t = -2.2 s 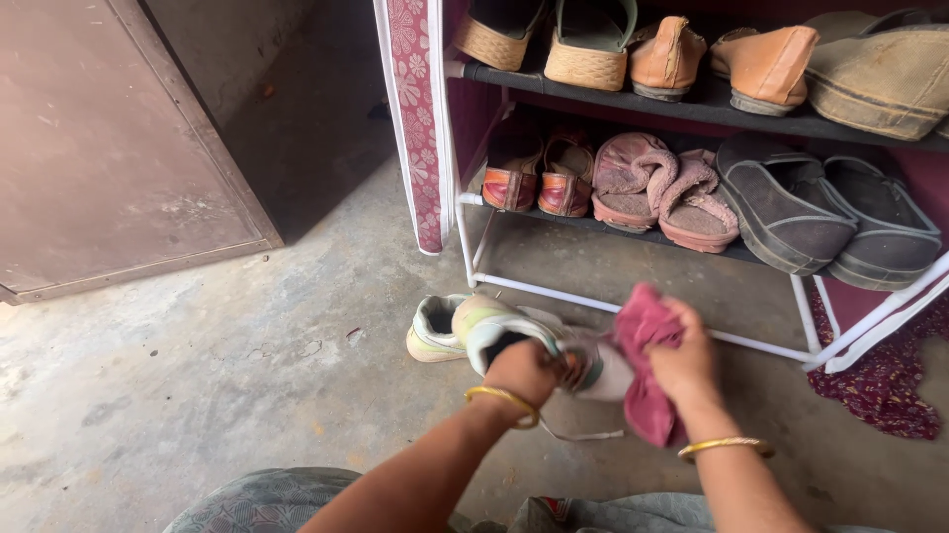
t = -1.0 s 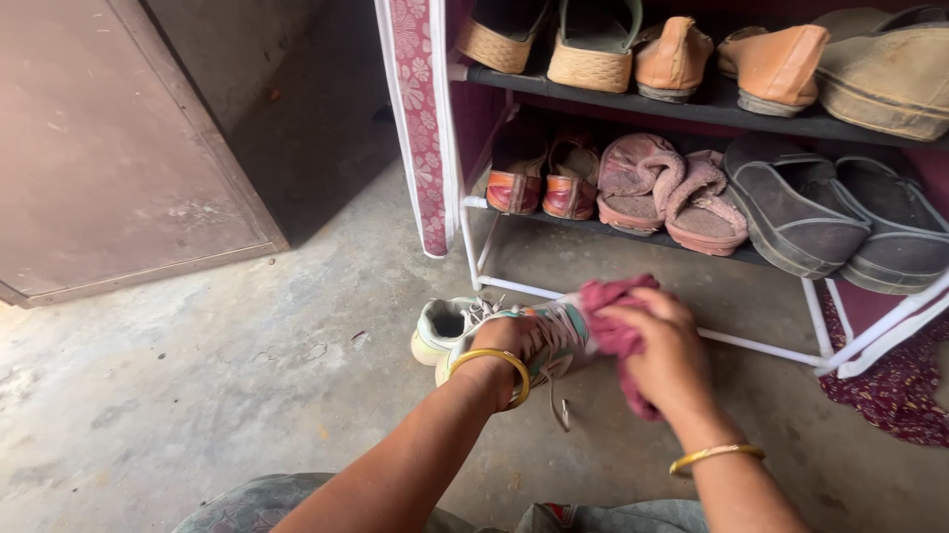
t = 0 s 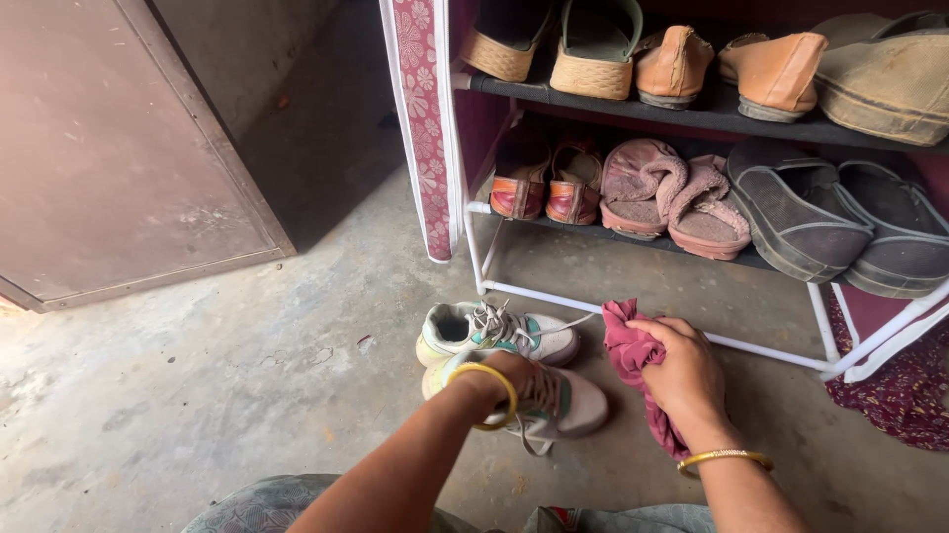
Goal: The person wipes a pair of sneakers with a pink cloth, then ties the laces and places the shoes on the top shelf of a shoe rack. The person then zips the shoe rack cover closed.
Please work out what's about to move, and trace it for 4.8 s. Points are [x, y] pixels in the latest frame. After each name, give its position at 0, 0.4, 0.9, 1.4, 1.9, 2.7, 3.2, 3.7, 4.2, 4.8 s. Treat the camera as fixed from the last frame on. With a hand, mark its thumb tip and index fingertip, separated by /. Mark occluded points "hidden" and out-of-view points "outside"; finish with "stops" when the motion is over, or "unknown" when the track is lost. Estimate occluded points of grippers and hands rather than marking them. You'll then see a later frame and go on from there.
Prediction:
white and teal sneaker: [526, 398] [496, 406] stops
left hand: [530, 383]/[534, 383] [520, 340]/[489, 350] [511, 351]/[501, 331] [499, 344]/[493, 335] [527, 343]/[517, 339] [532, 395]/[527, 381] [515, 294]/[486, 305] [498, 387]/[471, 366] [475, 349]/[481, 328] [529, 387]/[507, 395]
right hand: [653, 364]/[631, 323] [631, 377]/[621, 318] [499, 424]/[519, 413] [503, 408]/[512, 404] [512, 398]/[504, 377] [533, 349]/[522, 341] [525, 357]/[525, 343] [524, 356]/[523, 345] [524, 355]/[520, 343] [534, 352]/[522, 338]

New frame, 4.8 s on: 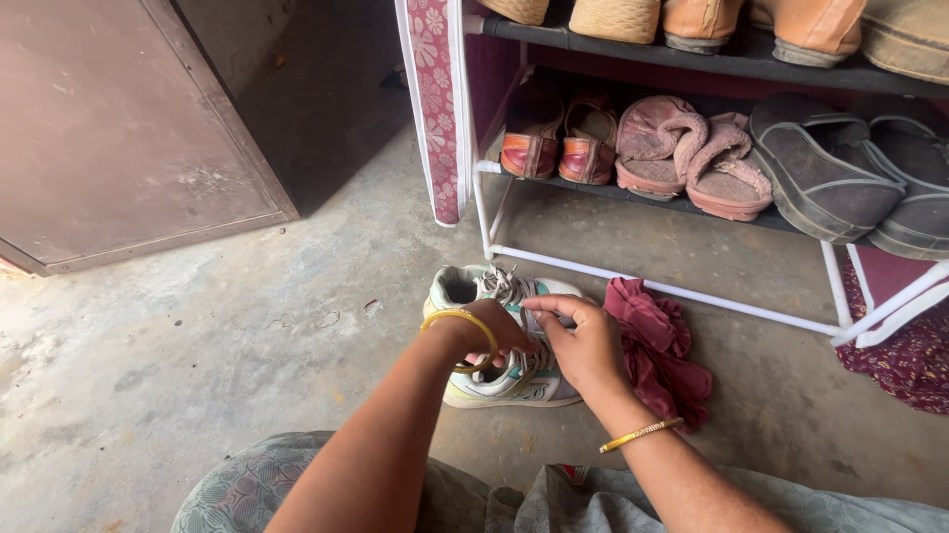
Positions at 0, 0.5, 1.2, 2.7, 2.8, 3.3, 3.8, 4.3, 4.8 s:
left hand: [534, 349]/[512, 357] [524, 350]/[504, 357] [515, 361]/[492, 355] [514, 358]/[526, 351] [514, 358]/[527, 350] [516, 366]/[531, 359] [535, 353]/[540, 339] [534, 333]/[530, 325] [531, 347]/[525, 306]
right hand: [540, 314]/[528, 301] [527, 339]/[516, 323] [536, 343]/[535, 319] [554, 370]/[550, 364] [556, 365]/[548, 357] [558, 363]/[550, 350] [554, 338]/[544, 329] [545, 337]/[541, 330] [546, 324]/[543, 321]

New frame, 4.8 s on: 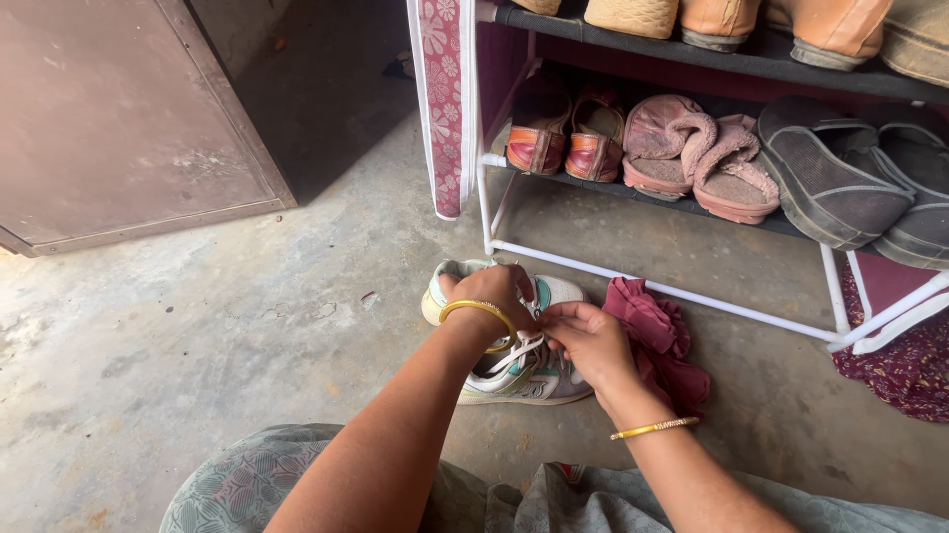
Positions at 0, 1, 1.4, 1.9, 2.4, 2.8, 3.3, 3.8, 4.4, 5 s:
pink cloth: [654, 339] [654, 339] [654, 339] [654, 339] [654, 339] [652, 356] [613, 319] [635, 327] [631, 335] [619, 296]
white and teal sneaker: [519, 372] [519, 372] [519, 372] [519, 372] [519, 372] [519, 372] [539, 365] [543, 366] [548, 371] [551, 369]
white and teal sneaker: [507, 293] [507, 293] [507, 293] [507, 293] [507, 293] [507, 293] [530, 295] [511, 302] stops
left hand: [531, 345]/[527, 303] [526, 343]/[519, 315] [520, 342]/[517, 327] [530, 336]/[515, 318] [526, 330]/[501, 303] [505, 355]/[488, 304] [517, 335]/[520, 300] [494, 332]/[473, 290] [501, 327]/[506, 303] [519, 321]/[515, 298]
right hand: [546, 322]/[544, 319] [533, 344]/[527, 342] [535, 341]/[525, 331] [548, 337]/[556, 332] [544, 347]/[556, 343] [608, 337]/[609, 309] [605, 322]/[601, 280] [634, 337]/[608, 303] [618, 348]/[597, 303] [614, 308]/[644, 247]

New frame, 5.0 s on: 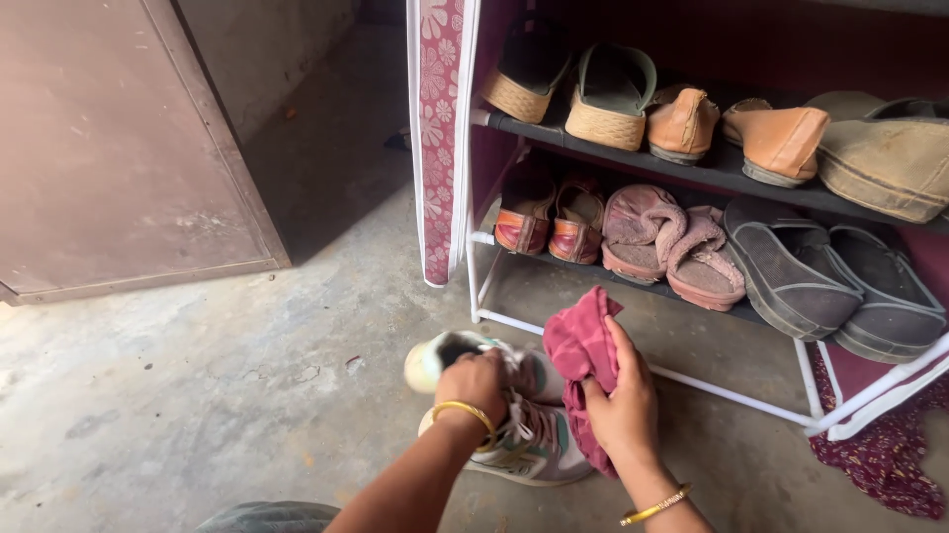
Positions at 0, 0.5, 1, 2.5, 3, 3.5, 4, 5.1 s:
pink cloth: [584, 370] [611, 406] [616, 375] [642, 454] [669, 380] [592, 371] [553, 406] [588, 436]
white and teal sneaker: [522, 443] [513, 425] [529, 435] [568, 463] [567, 410] [540, 359] [524, 328] [509, 396]
white and teal sneaker: [489, 369] [531, 349] [556, 357] [535, 376] [516, 350] [489, 332] [473, 325] [475, 335]
left hand: [492, 390]/[489, 366] [552, 407]/[564, 393] [574, 430]/[583, 423] [505, 394]/[527, 370] [483, 361]/[481, 338] [479, 350]/[463, 334] [469, 348]/[461, 349] [477, 367]/[469, 327]
right hand: [584, 378]/[608, 321] [601, 354]/[612, 334] [615, 345]/[619, 309] [628, 397]/[641, 373] [667, 348]/[684, 322] [580, 389]/[591, 328] [559, 416]/[547, 358] [587, 406]/[583, 375]

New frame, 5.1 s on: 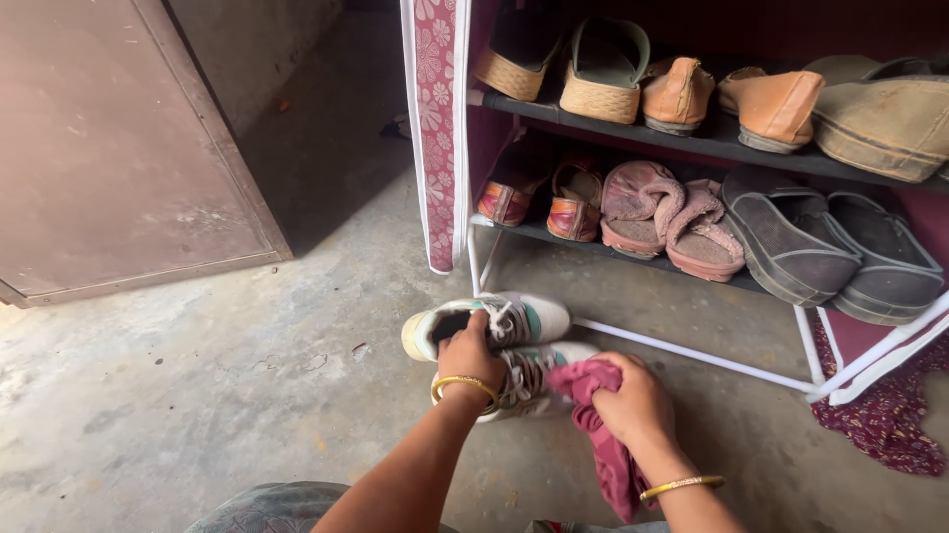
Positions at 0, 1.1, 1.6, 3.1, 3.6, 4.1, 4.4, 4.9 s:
pink cloth: [602, 419] [613, 416] [617, 390] [579, 398] [583, 409] [591, 403] [589, 404] [615, 384]
white and teal sneaker: [523, 381] [522, 423] [517, 432] [520, 442] stops
white and teal sneaker: [489, 324] [509, 357] [525, 369] stops
left hand: [491, 355]/[482, 316] [541, 350]/[513, 381] [509, 386]/[507, 357] [506, 387]/[513, 360] [509, 391]/[516, 362] [505, 381]/[516, 357] [509, 382]/[518, 360] [517, 381]/[513, 360]
right hand: [600, 391]/[596, 361] [606, 379]/[629, 342] [616, 367]/[631, 323] [584, 419]/[547, 393] [593, 421]/[567, 399] [572, 429]/[546, 416] [580, 429]/[544, 397] [613, 398]/[590, 370]

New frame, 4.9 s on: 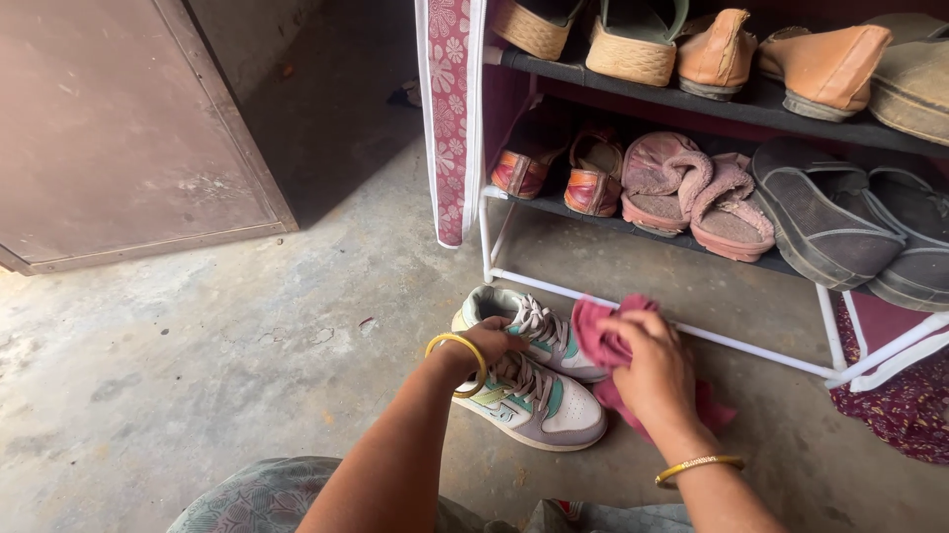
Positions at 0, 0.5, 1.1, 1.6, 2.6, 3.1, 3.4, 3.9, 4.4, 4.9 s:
pink cloth: [623, 352] [630, 355] [610, 370] [602, 383] [609, 373] [600, 362] [602, 361] [598, 362] [635, 337] [632, 384]
white and teal sneaker: [526, 401] [526, 401] [526, 401] [526, 401] [538, 409] [539, 410] [541, 410] [539, 408] [552, 411] [558, 421]
white and teal sneaker: [534, 332] [534, 332] [534, 332] [534, 332] [538, 333] [525, 327] [524, 327] [521, 328] [559, 337] [570, 347]
left hand: [521, 348]/[518, 327] [533, 349]/[517, 335] [536, 345]/[514, 327] [540, 329]/[511, 325] [499, 351]/[514, 331] [503, 355]/[510, 335] [500, 352]/[511, 350] [500, 350]/[509, 338] [512, 350]/[527, 345] [520, 359]/[537, 356]
right hand: [620, 367]/[598, 338] [623, 378]/[605, 335] [610, 380]/[586, 344] [612, 380]/[581, 358] [620, 363]/[609, 322] [580, 378]/[582, 321] [590, 387]/[583, 326] [591, 388]/[582, 330] [647, 336]/[643, 295] [642, 361]/[619, 334]

